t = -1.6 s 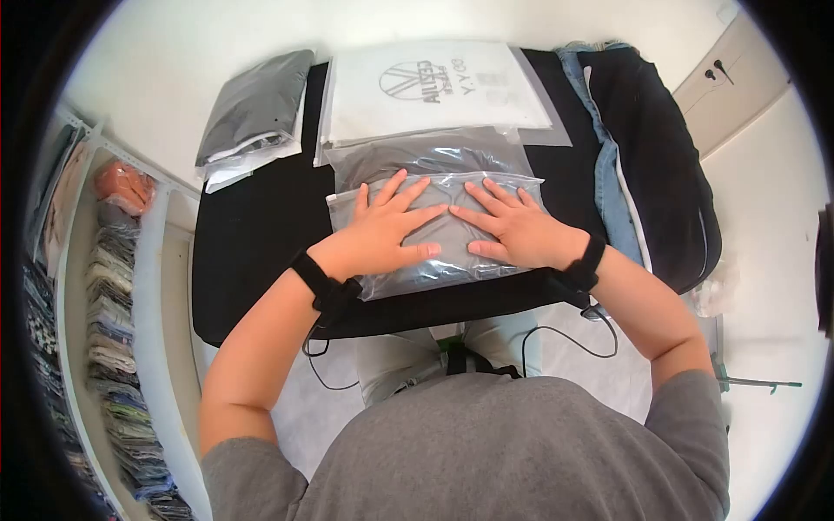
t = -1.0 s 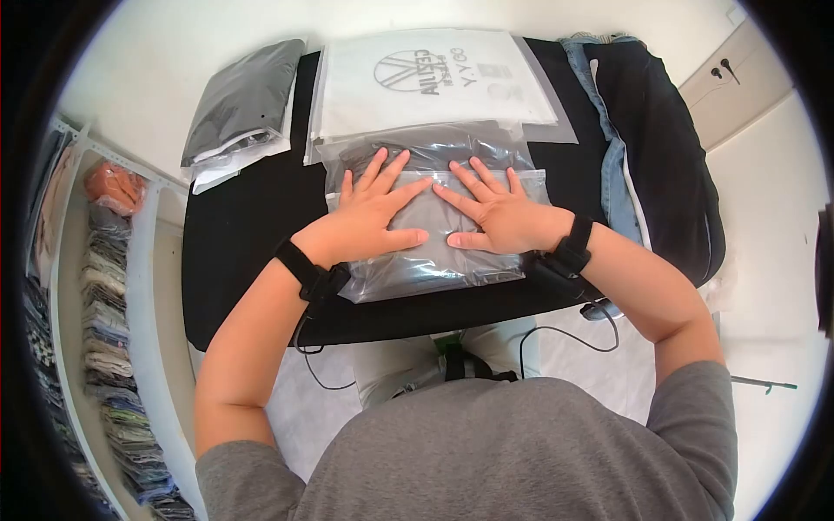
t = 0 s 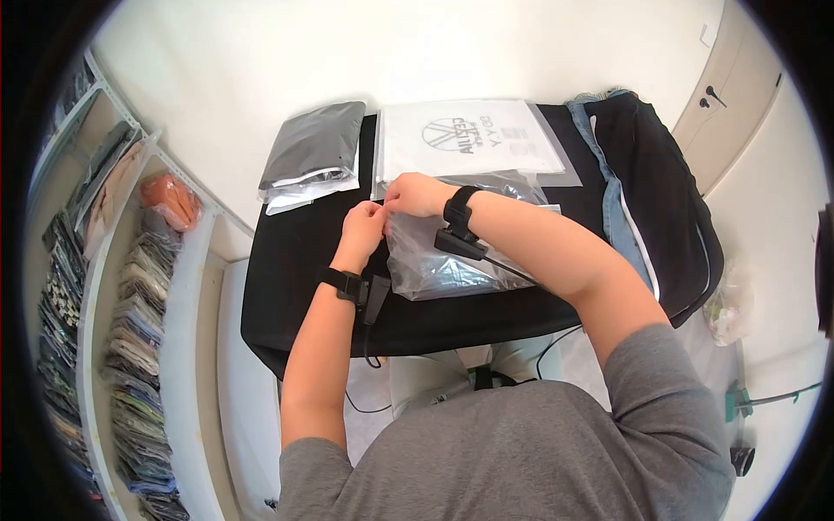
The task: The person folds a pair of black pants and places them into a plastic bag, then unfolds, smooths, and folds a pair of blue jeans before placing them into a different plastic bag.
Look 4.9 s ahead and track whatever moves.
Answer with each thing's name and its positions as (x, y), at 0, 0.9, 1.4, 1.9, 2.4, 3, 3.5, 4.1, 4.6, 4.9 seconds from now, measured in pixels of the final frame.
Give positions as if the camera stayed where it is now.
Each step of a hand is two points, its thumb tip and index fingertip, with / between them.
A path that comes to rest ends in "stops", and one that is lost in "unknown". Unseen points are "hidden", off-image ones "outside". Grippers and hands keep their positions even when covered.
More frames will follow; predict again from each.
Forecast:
clear "IN SHOW" plastic bag with dark folded garment: (459, 247) (470, 236) (471, 236) (475, 247) (480, 238) (499, 249) (456, 197) (476, 254) (477, 258) (478, 261)
left hand: (388, 209)/(389, 217) (373, 206)/(376, 211) (376, 252)/(385, 270) (378, 267)/(383, 290) (438, 303)/(459, 261) (426, 251)/(431, 236) (382, 227)/(380, 194) (397, 231)/(399, 249) (410, 235)/(412, 255) (389, 228)/(400, 250)
right hand: (387, 209)/(389, 206) (551, 203)/(549, 205) (559, 256)/(557, 261) (573, 254)/(582, 249) (526, 302)/(513, 262) (556, 290)/(553, 231) (522, 206)/(512, 199) (537, 225)/(531, 236) (540, 236)/(533, 249) (543, 236)/(536, 252)

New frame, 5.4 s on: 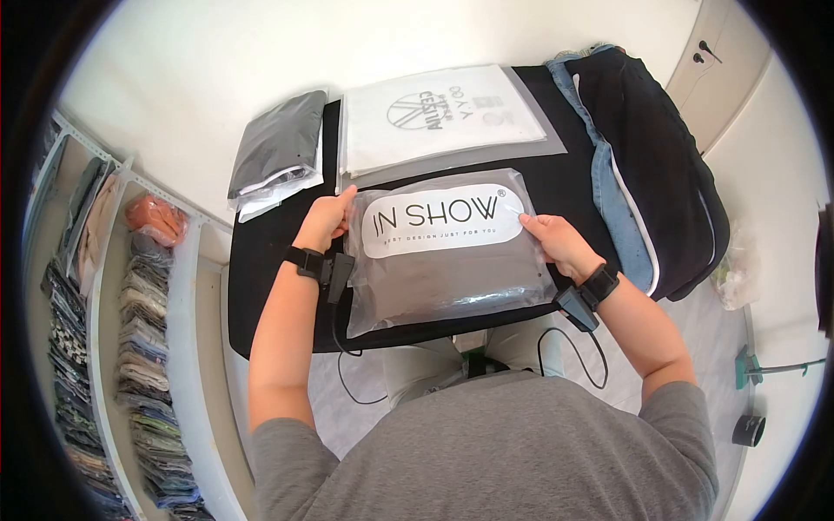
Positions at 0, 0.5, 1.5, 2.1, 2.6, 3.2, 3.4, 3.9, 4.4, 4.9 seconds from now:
clear "IN SHOW" plastic bag with dark folded garment: (446, 251) (445, 252) (451, 258) (266, 121) (268, 128) stops
black pants with white side stripe: (658, 169) (658, 169) (658, 169) (658, 169) (658, 169) (658, 169) (668, 158) (681, 165) (641, 174) (605, 213)
left hand: (354, 189)/(353, 214) (340, 202)/(334, 220) (386, 265)/(398, 253) (241, 146)/(248, 144) (228, 171)/(247, 172) (357, 171)/(363, 172) (361, 170)/(367, 170) (368, 165)/(376, 165) (384, 168)/(392, 170) (390, 167)/(398, 169)
right hand: (522, 217)/(517, 234) (521, 217)/(516, 234) (538, 218)/(526, 227) (566, 214)/(549, 217) (565, 217)/(548, 218) (601, 145)/(590, 148) (607, 128)/(591, 128) (655, 100)/(647, 99) (651, 206)/(636, 246) (570, 104)/(569, 97)

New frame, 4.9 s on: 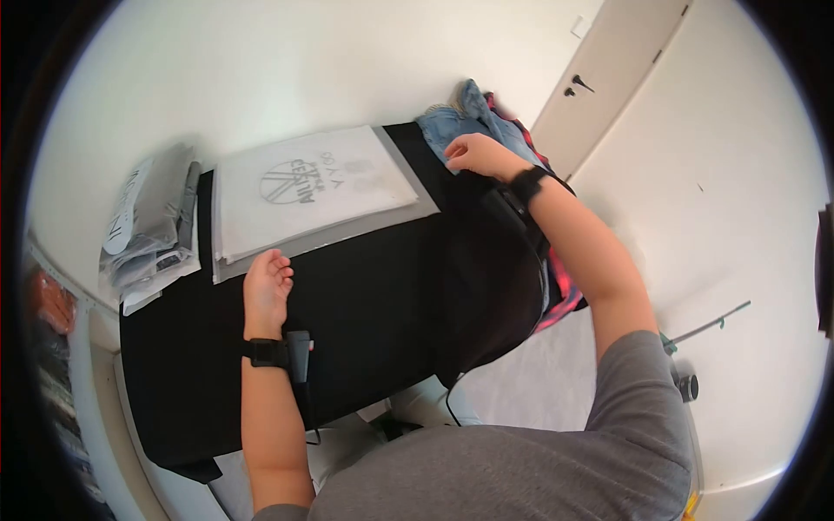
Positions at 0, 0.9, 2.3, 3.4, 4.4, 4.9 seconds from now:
black pants with white side stripe: (489, 267) (567, 290) (622, 410) (617, 406) (624, 422) (639, 404)
left hand: (269, 252)/(277, 252) (448, 294)/(446, 265) (676, 357)/(671, 329) (680, 368)/(661, 364) (667, 419)/(694, 381) (684, 371)/(686, 357)
right hand: (448, 167)/(447, 158) (679, 228)/(675, 217) (701, 434)/(703, 416) (669, 380)/(673, 373) (679, 427)/(689, 403) (628, 420)/(643, 401)

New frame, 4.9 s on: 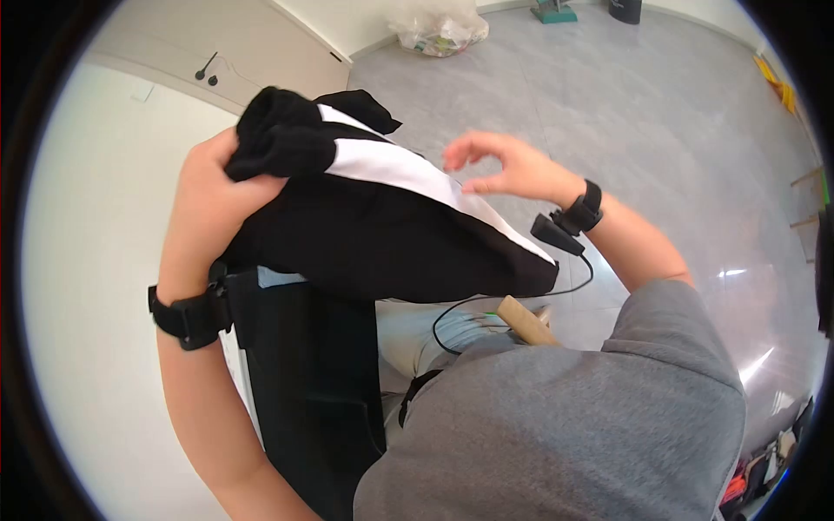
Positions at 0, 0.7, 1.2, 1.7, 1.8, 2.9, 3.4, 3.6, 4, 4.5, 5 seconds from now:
black pants with white side stripe: (378, 221) (374, 233) (342, 290) (327, 382) (327, 408) (288, 378) (285, 377) (286, 380) (283, 417) (300, 420) (286, 431)
left hand: (278, 175)/(278, 147) (253, 194)/(251, 154) (86, 307)/(63, 265) unknown
right hand: (466, 192)/(446, 152) (500, 238)/(494, 233) (513, 256)/(511, 249) (510, 232)/(504, 223) (512, 218)/(505, 213) (260, 167)/(283, 149) (244, 183)/(252, 167) (237, 188)/(245, 187) (239, 191)/(249, 186) (258, 170)/(270, 170) (224, 184)/(229, 166)

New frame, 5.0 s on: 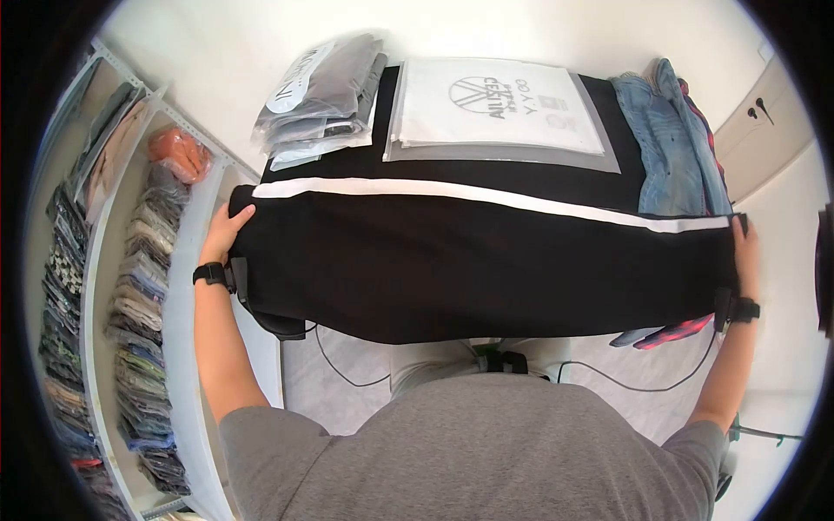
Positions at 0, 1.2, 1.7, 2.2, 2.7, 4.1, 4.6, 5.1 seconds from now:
black pants with white side stripe: (476, 260) (464, 246) (454, 248) (449, 249) (448, 244) (433, 237) (500, 236) (520, 236)
left hand: (252, 207)/(247, 202) (409, 329)/(405, 286) (384, 324)/(385, 298) (382, 328)/(376, 318) (296, 282)/(305, 264) (248, 237)/(251, 233) (430, 270)/(428, 232) unknown
right hand: (736, 218)/(740, 216) (707, 215)/(714, 204) (436, 322)/(427, 288) (437, 319)/(420, 286) (465, 300)/(453, 287) (514, 241)/(530, 246) (598, 255)/(606, 256) (727, 247)/(724, 246)

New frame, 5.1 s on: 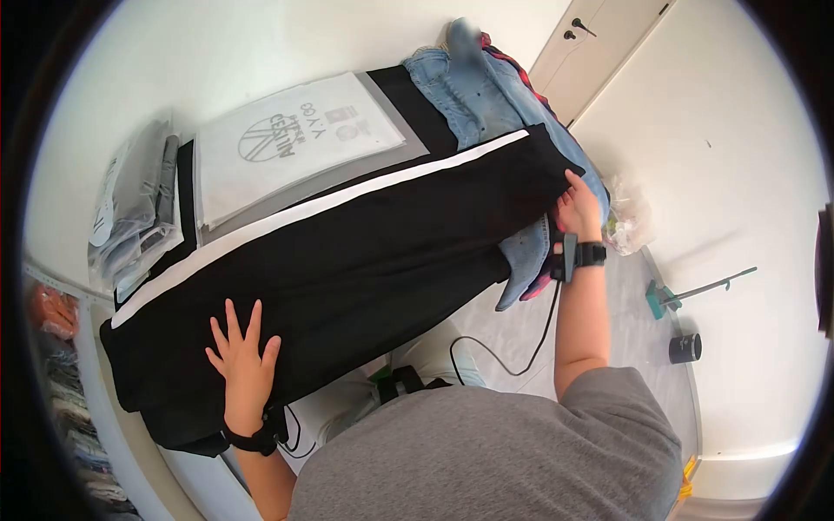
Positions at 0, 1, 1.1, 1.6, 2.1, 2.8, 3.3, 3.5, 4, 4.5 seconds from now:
black pants with white side stripe: (352, 260) (350, 266) (348, 266) (325, 282) (323, 286) (315, 289) (317, 290) (311, 289) (227, 304) (208, 319)
right hand: (571, 170)/(568, 170) (552, 157)/(541, 158) (555, 147)/(549, 148) (412, 243)/(395, 213) (401, 266)/(387, 238) (446, 242)/(451, 212) (445, 235)/(431, 231) (416, 234)/(405, 230) (300, 314)/(261, 288) (295, 328)/(253, 308)

